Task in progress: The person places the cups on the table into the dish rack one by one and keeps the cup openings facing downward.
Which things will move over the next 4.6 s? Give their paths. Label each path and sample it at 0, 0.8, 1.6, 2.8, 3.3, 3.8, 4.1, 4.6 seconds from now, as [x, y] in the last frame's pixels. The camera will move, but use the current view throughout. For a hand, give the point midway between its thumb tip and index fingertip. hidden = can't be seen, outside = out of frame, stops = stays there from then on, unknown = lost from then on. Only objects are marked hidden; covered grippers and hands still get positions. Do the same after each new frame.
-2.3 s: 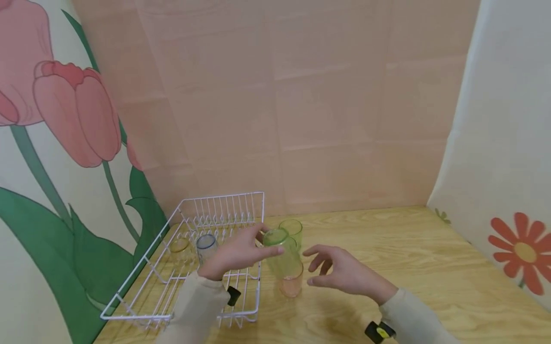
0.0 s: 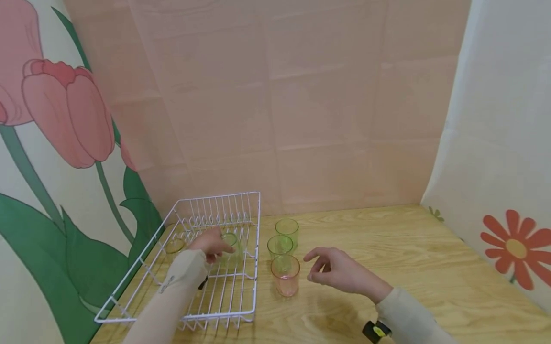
pink translucent cup: [286, 276] [286, 276] [286, 277] [291, 272] [290, 259] [286, 255] stops
left hand: [243, 248] [259, 226] [271, 242] [274, 239] [279, 243] [283, 246] [290, 250] [290, 249]
right hand: [319, 269] [318, 258] [311, 261] [315, 263] [314, 253] [313, 249] [313, 249] [311, 242]

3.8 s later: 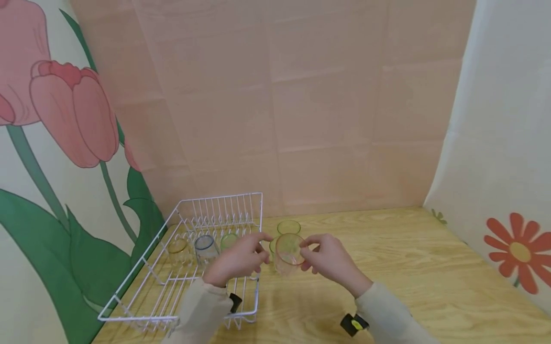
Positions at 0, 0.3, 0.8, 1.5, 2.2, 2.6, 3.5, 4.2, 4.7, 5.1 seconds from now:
pink translucent cup: [288, 254] [288, 253] [289, 253] [294, 259] [290, 259] [291, 258] [289, 258] [290, 263] stops
left hand: [285, 246] [292, 250] [292, 250] [294, 247] [296, 241] [299, 243] [298, 244] [301, 248] [301, 251] [301, 253]
right hand: [314, 249] [314, 250] [313, 243] [315, 242] [312, 246] [310, 247] [309, 250] [307, 254] stops

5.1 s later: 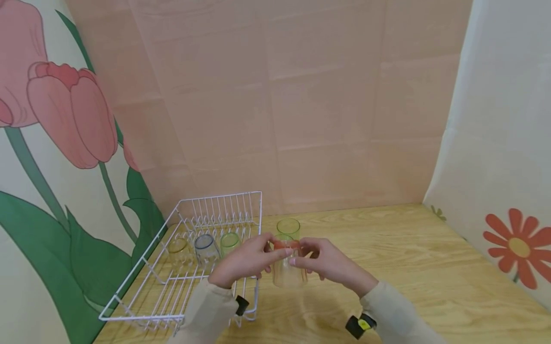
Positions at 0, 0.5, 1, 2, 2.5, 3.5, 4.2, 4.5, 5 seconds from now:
pink translucent cup: [288, 264] [287, 265] [287, 265] [272, 255] [232, 247] [179, 266] [178, 273] stops
left hand: [300, 251] [302, 252] [302, 253] [283, 248] [241, 237] [189, 263] [189, 267] stops
right hand: [304, 255] [303, 257] [302, 260] [305, 265] [311, 260] [316, 259] [315, 262] [314, 261] [315, 253]

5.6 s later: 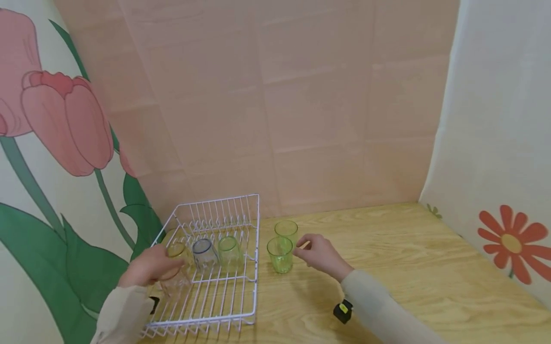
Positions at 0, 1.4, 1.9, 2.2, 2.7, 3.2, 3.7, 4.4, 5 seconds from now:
left hand: [190, 266] [255, 261] [260, 260] [268, 251] [282, 246] [290, 246] [292, 251] [296, 247] [290, 240]
right hand: [308, 250] [303, 249] [311, 248] [314, 246] [311, 242] [308, 244] [308, 239] [307, 241] [304, 242]

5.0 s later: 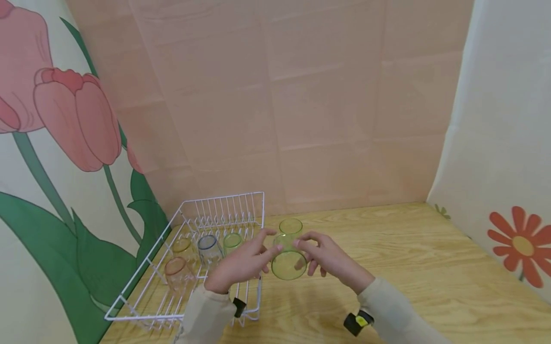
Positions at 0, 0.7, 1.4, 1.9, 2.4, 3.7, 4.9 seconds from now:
green translucent cup: [288, 257] [289, 259] [287, 255] [286, 256] [286, 260] [279, 262] [214, 259]
left hand: [295, 238] [298, 243] [295, 239] [296, 244] [295, 254] [293, 252] [228, 255]
right hand: [309, 241] [306, 248] [307, 247] [305, 250] [303, 251] [301, 260] [312, 260]

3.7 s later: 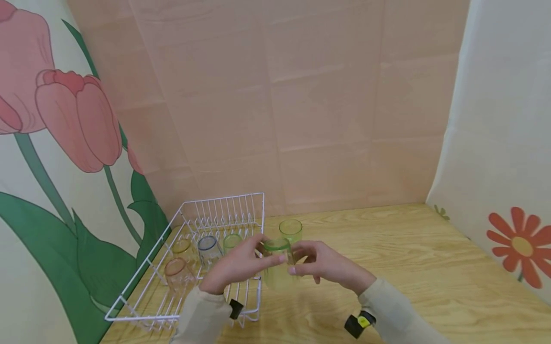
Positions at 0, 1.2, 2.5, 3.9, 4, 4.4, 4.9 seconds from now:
green translucent cup: [279, 262] [214, 259] [208, 271] hidden hidden [202, 263] [202, 263]
left hand: [293, 252] [228, 256] [218, 269] [269, 250] stops
right hand: [301, 260] [312, 260] [312, 266] [315, 228] stops

